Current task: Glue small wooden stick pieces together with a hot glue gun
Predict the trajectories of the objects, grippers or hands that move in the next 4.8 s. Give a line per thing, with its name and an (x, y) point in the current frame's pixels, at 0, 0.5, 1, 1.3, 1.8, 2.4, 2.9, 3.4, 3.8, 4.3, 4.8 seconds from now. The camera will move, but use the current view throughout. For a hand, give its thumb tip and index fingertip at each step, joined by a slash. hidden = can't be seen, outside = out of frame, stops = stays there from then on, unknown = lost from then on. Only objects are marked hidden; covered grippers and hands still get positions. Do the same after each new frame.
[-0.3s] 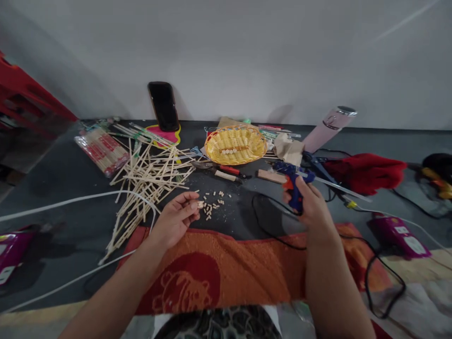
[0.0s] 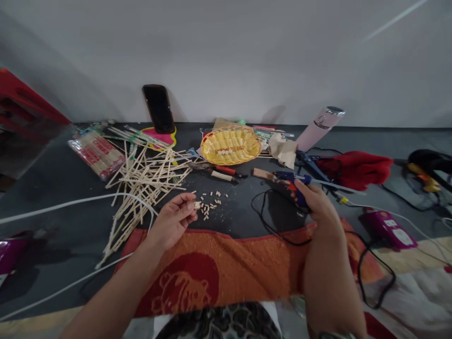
blue hot glue gun: (297, 184) (292, 185) (286, 186) stops
small block of glued wooden pieces: (198, 204) (194, 203) (194, 203) (195, 204) (198, 207) (202, 214) (202, 214) (203, 215) (203, 216) (203, 216) (207, 212)
tiny cut wooden stick piece: hidden hidden hidden hidden (214, 199) (204, 211) (204, 213) (205, 213) (205, 214) hidden hidden
left hand: (193, 206)/(193, 198) (190, 204)/(190, 197) (189, 204)/(190, 196) (191, 205)/(192, 197) (195, 207)/(196, 199) (200, 212)/(201, 203) stops
right hand: (295, 181)/(293, 191) (274, 184)/(273, 177) (228, 200)/(216, 196) (224, 198)/(216, 195) (219, 196)/(214, 198) (211, 213)/(206, 214) (213, 214)/(206, 216) (213, 214)/(208, 216) (212, 216)/(208, 218) (210, 221)/(207, 209) (213, 215)/(208, 211)

